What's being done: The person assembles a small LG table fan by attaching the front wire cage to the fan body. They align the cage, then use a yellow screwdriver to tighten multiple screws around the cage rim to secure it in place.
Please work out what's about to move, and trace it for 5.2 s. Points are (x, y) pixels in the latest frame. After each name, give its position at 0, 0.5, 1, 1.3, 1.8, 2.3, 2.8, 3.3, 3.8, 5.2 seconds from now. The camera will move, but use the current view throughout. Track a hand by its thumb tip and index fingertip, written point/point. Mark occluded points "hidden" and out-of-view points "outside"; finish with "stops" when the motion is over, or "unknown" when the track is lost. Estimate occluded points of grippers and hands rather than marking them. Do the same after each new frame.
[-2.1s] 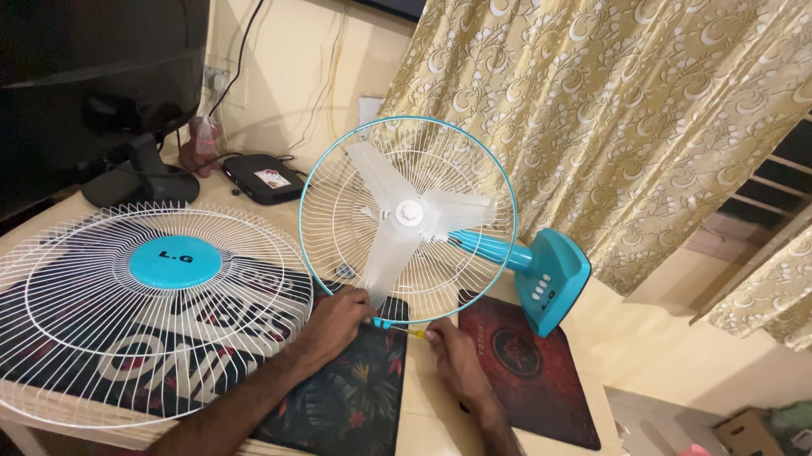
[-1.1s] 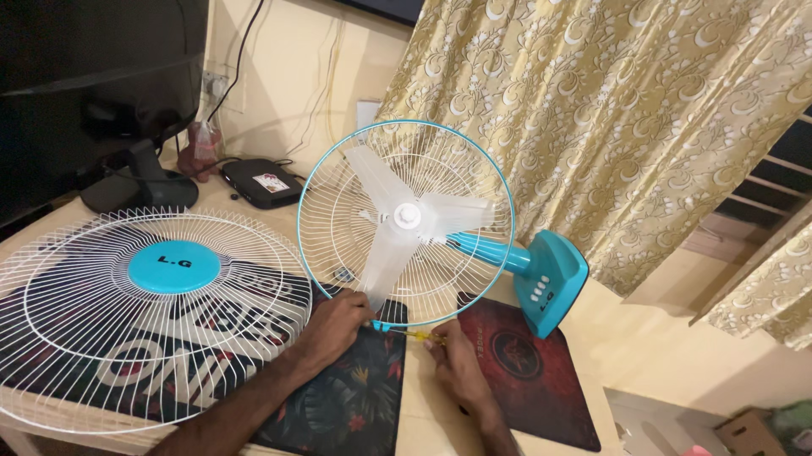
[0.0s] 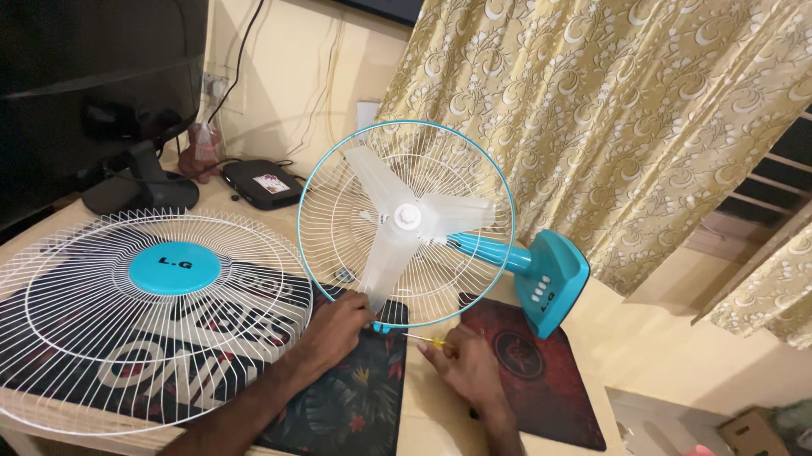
yellow screwdriver: (435, 342) (497, 291) (501, 292) (502, 289) (509, 285) (517, 280) (519, 283) (508, 285) (505, 287) (493, 297)
left hand: (355, 323)/(374, 319) (358, 326)/(371, 323) (321, 257)/(290, 237) (307, 207)/(293, 209) (300, 210)/(290, 216) (305, 221)/(293, 221) (301, 222)/(294, 224) (305, 238)/(297, 224) (313, 238)/(299, 230) (385, 340)/(393, 326)
right hand: (422, 346)/(452, 355) (462, 301)/(479, 310) (468, 298)/(484, 305) (469, 297)/(485, 303) (478, 295)/(492, 296) (488, 287)/(501, 290) (486, 287)/(500, 292) (469, 298)/(489, 294) (463, 297)/(475, 293) (446, 311)/(454, 299)

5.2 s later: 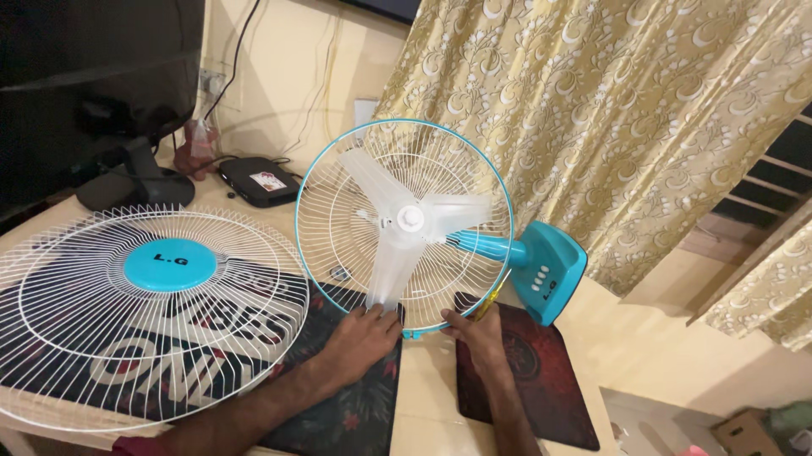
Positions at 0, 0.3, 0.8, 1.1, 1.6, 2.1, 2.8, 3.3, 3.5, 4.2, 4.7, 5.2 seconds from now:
yellow screwdriver: (492, 298) (492, 299) (524, 292) (476, 316) (452, 339) (449, 334) stops
left hand: (383, 339)/(391, 325) (372, 343)/(383, 330) (365, 353)/(387, 326) (374, 345)/(397, 326) (377, 345)/(399, 326) (370, 359)/(397, 328) (373, 349)/(398, 328) stops
right hand: (445, 311)/(453, 299) (447, 306)/(452, 301) (521, 298)/(502, 308) (475, 328)/(476, 312) (453, 346)/(453, 333) (453, 342)/(452, 328) (450, 340)/(449, 328) (445, 342)/(457, 329) (448, 343)/(458, 331) (451, 342)/(461, 333) (456, 328)/(466, 350) (453, 338)/(460, 342)

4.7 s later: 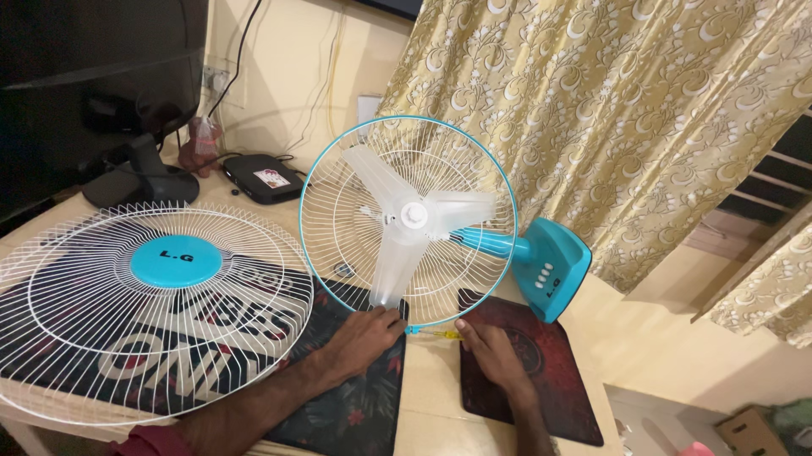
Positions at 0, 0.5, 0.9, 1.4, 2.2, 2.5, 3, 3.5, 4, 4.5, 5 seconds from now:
right hand: (460, 325)/(469, 347) (457, 336)/(463, 339) (462, 321)/(471, 350) (453, 343)/(462, 331) (462, 334)/(457, 328) (463, 343)/(461, 325) (462, 334)/(460, 325) (465, 329)/(459, 322) (463, 329)/(459, 324) (457, 342)/(459, 327) (460, 325)/(453, 329)

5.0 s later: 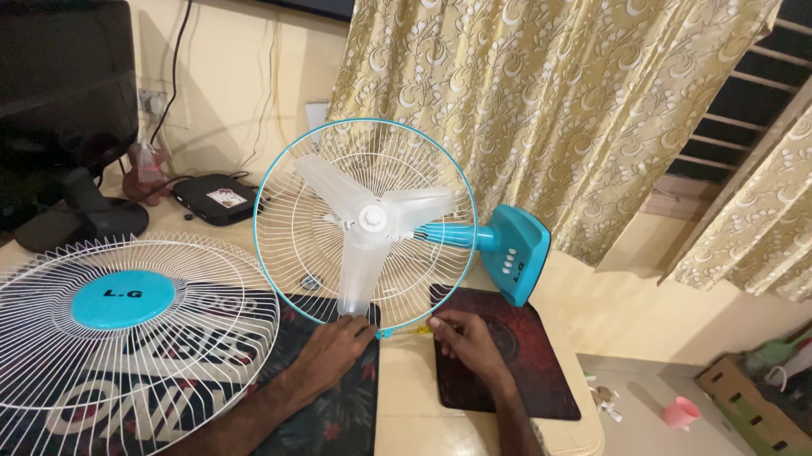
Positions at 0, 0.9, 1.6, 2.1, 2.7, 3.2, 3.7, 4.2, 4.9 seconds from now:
yellow screwdriver: (422, 328) (423, 328) (422, 330) (421, 330) (424, 331) (424, 331) (435, 328) (474, 320) (476, 336)
left hand: (355, 348)/(374, 326) (354, 348)/(371, 327) (353, 351)/(372, 328) (352, 349)/(371, 328) (354, 348)/(371, 328) (355, 347)/(372, 326) (358, 345)/(373, 328) (357, 346)/(373, 328) (352, 312)/(338, 283)
right hand: (433, 322)/(428, 327) (424, 334)/(435, 323) (424, 338)/(437, 322) (425, 328)/(433, 331) (426, 337)/(435, 331) (426, 333)/(435, 337) (439, 333)/(440, 328) (479, 324)/(493, 322) (409, 280)/(419, 269)

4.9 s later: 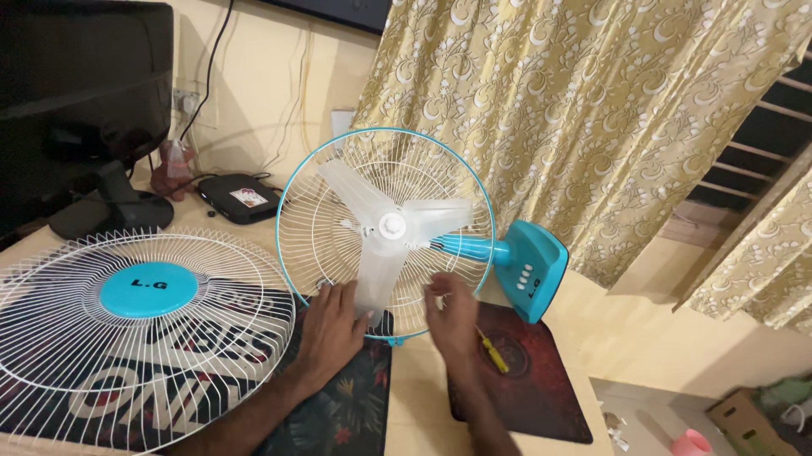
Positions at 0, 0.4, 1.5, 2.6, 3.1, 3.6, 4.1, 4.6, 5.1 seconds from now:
left hand: (367, 315)/(356, 286) (371, 324)/(375, 303) (372, 315)/(352, 274) (335, 308)/(344, 274) (348, 310)/(358, 286) (373, 327)/(374, 310) (373, 340)/(379, 336) (367, 339)/(371, 330) (368, 335)/(371, 327)
right hand: (426, 288)/(436, 278) (406, 276)/(419, 261) (416, 271)/(434, 249) (388, 284)/(404, 257) (397, 291)/(404, 262) (419, 287)/(417, 262) (417, 282)/(420, 263) (440, 285)/(450, 265) (466, 280)/(489, 274)

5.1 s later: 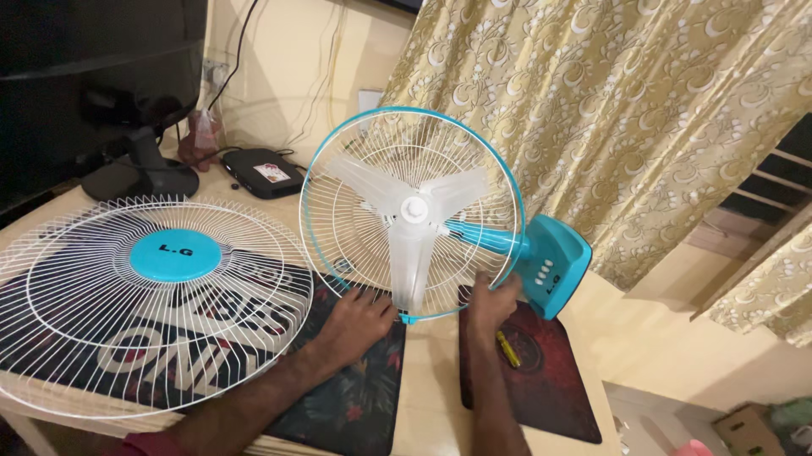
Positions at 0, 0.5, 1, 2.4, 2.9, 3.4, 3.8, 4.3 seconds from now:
yellow screwdriver: (505, 345) (505, 345) (505, 345) (446, 314) (435, 320) stops
teal plastic rim ring: (414, 214) (413, 154) (407, 204) (406, 242) stops
left hand: (382, 322)/(385, 314) (383, 317)/(396, 304) (371, 294)/(386, 278) (395, 316)/(396, 302) stops
right hand: (482, 272)/(505, 267) (487, 258)/(476, 260) (428, 277)/(431, 270) (453, 318)/(445, 311) (438, 322)/(431, 317) stops

